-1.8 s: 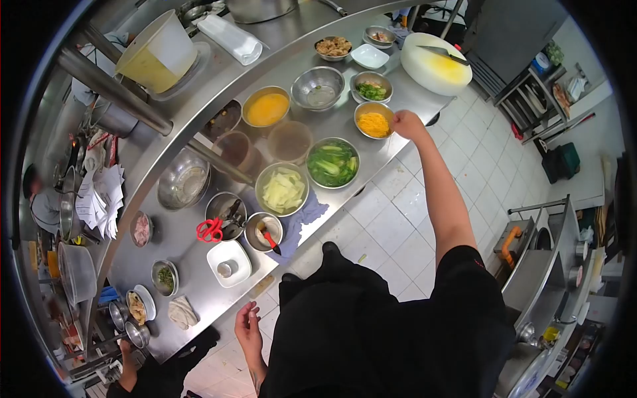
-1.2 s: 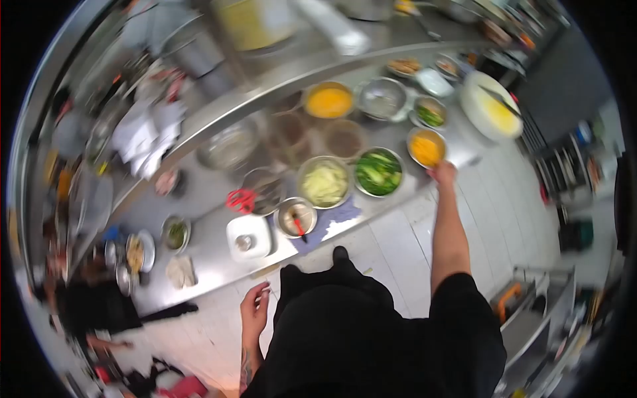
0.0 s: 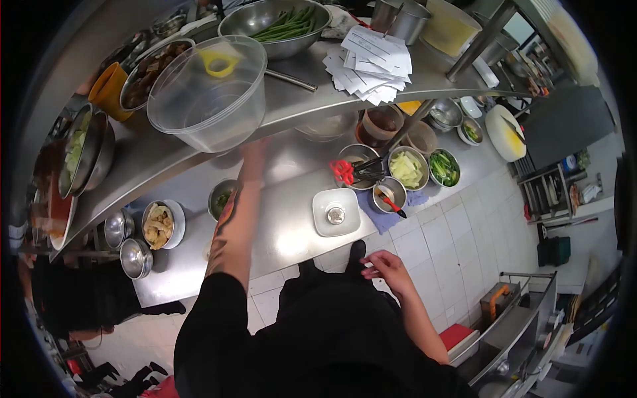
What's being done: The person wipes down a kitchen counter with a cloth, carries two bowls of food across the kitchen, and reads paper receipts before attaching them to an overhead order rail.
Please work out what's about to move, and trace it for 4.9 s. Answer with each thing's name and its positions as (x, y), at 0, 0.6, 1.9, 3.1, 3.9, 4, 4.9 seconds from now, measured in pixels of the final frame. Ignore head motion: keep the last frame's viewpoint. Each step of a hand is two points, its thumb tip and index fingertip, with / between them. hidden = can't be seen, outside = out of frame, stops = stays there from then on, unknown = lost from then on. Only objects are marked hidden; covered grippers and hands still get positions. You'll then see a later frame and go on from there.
left hand: (252, 124)/(252, 122) (224, 137)/(228, 134) (290, 279)/(274, 273) (187, 282)/(186, 278) (178, 290)/(176, 286) (176, 292)/(175, 288) (216, 327)/(214, 326)
right hand: (371, 256)/(366, 259) (402, 269)/(395, 271) (405, 245)/(403, 241) (394, 261)/(397, 262) (394, 260)/(397, 259) (396, 260)/(398, 258) (398, 254)/(399, 251)

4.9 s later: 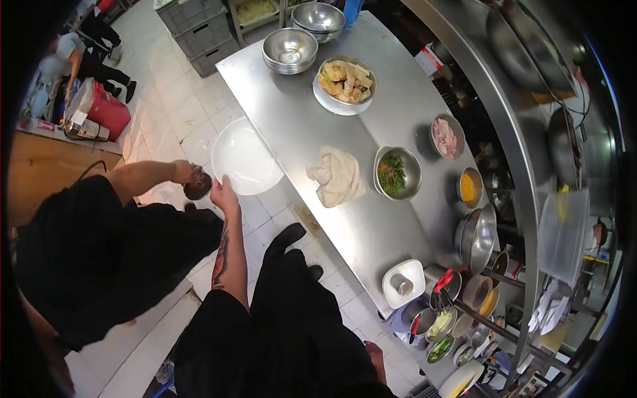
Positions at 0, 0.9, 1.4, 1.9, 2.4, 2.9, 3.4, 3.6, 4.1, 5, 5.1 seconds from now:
large white plate: (247, 157) (231, 189) (338, 232) (410, 209) (419, 213) stops
steel bowl of chopped green herbs: (397, 174) (397, 174) (398, 145) (394, 128) stops
steel bowl with white residue: hidden hidden hidden hidden (452, 124) (452, 124) (401, 90) (394, 88) (444, 141) outside outside
left hand: (224, 173)/(223, 168) (192, 186)/(196, 179) (305, 204)/(310, 199) (388, 197)/(386, 184) (344, 232)/(348, 223) (267, 211)/(269, 201) (388, 68)/(380, 60) (379, 69)/(379, 63) (414, 117)/(408, 115) outside outside
right hand: (365, 342)/(364, 339) (391, 291)/(389, 278) (422, 178)/(405, 178) (376, 341)/(369, 330) (336, 335)/(337, 332) (305, 346)/(301, 345) (277, 337)/(275, 336) (245, 338)/(241, 335) (257, 350)/(257, 348) outside outside

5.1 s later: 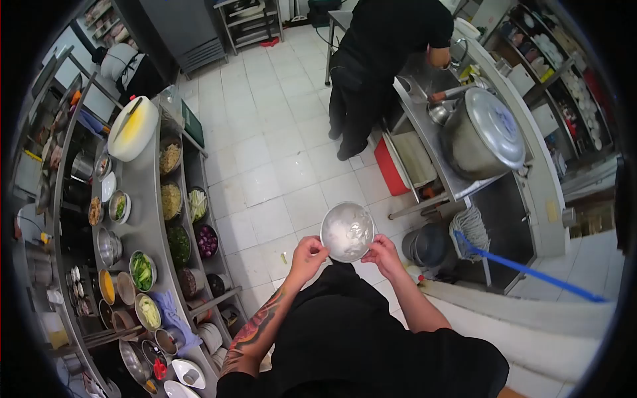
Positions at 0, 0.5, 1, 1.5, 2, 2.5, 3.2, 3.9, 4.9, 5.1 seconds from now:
steel bowl with white residue: (347, 232) (418, 95) hidden hidden hidden hidden hidden hidden hidden hidden
left hand: (327, 247)/(323, 245) (276, 254)/(271, 251) (323, 355)/(326, 356) (348, 390)/(349, 388) (372, 381)/(374, 379) outside outside outside outside outside
right hand: (370, 239)/(372, 237) (419, 102)/(419, 105) (381, 238)/(382, 239) (266, 270)/(271, 269) outside outside outside outside outside outside

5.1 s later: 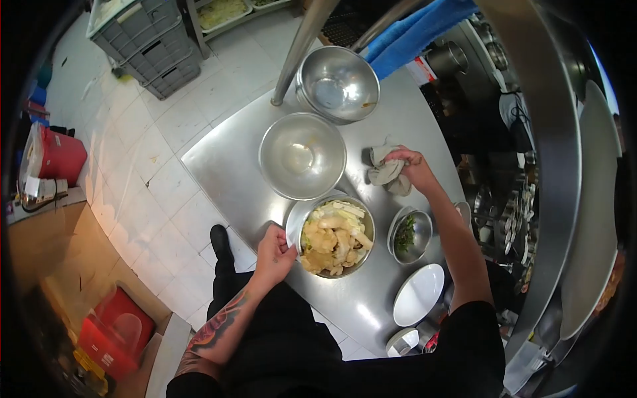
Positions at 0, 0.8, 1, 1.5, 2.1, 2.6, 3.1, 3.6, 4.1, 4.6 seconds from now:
off-white wiping cloth: (386, 168) (386, 125) (372, 157) hidden hidden (377, 200) (352, 185) (353, 239) (172, 239) (312, 248)
steel bowl of pale fried food: (335, 237) (341, 245) (362, 247) (433, 155) (405, 137) (425, 136) stops
white bowl and plate stack: (298, 219) (306, 219) (322, 224) (393, 156) (390, 133) (404, 141) stops
left hand: (295, 241)/(287, 235) (300, 248)/(290, 242) (318, 251)/(307, 245) (383, 162)/(372, 153) (379, 127)/(374, 119) (393, 163)/(388, 135) (209, 310)/(211, 296) (152, 294)/(156, 279) (212, 338)/(222, 333) (180, 322)/(187, 315)
right hand: (400, 164)/(385, 157) (381, 98)/(373, 86) (389, 159)/(374, 153) (394, 161)/(390, 144) (349, 204)/(341, 189) (398, 189)/(387, 172) (357, 201)/(350, 183) (367, 260)/(367, 239) (188, 245)/(170, 237) (309, 282)/(315, 264)

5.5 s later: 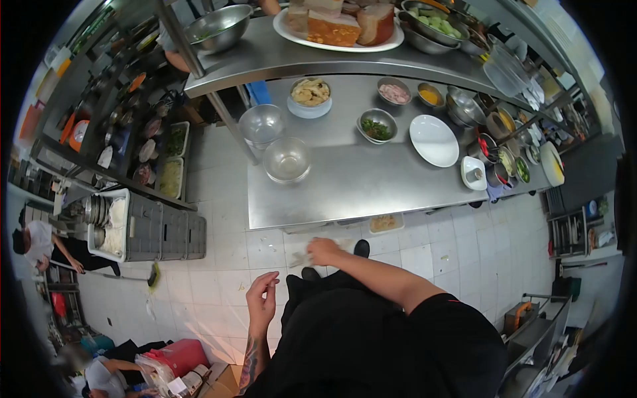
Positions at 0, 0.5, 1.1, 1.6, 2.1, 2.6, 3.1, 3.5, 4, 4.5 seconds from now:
off-white wiping cloth: (307, 255) (327, 193) (384, 182) (442, 205) (409, 177) (403, 180) (401, 182) (410, 183) (412, 182) (416, 173)
left hand: (272, 279)/(276, 271) (311, 242)/(317, 233) (352, 242)/(356, 235) (284, 221)/(268, 205) (291, 222)/(278, 215) (285, 225)/(273, 214) (283, 225)/(275, 215) (286, 226)/(274, 218) (295, 221)/(270, 210) (295, 220)/(277, 214)
right hand: (313, 257)/(310, 252) (339, 204)/(335, 195) (392, 195)/(388, 186) (440, 198)/(440, 194) (408, 198)/(406, 179) (402, 203)/(399, 180) (401, 198)/(402, 182) (416, 183)/(419, 169) (411, 210)/(411, 186) (416, 194)/(415, 179)

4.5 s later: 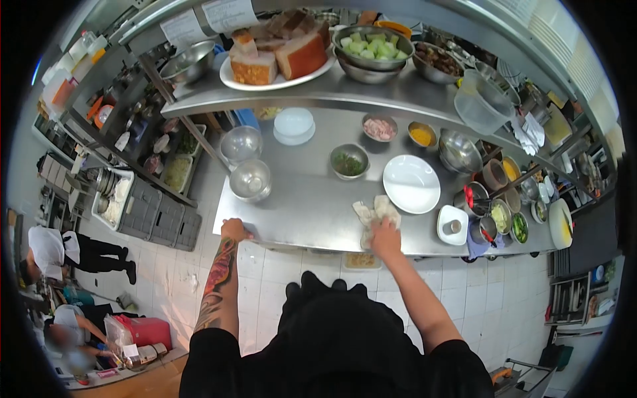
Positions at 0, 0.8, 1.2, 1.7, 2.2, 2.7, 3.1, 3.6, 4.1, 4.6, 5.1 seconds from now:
right hand: (372, 236)/(375, 221) (362, 247)/(373, 223) stops

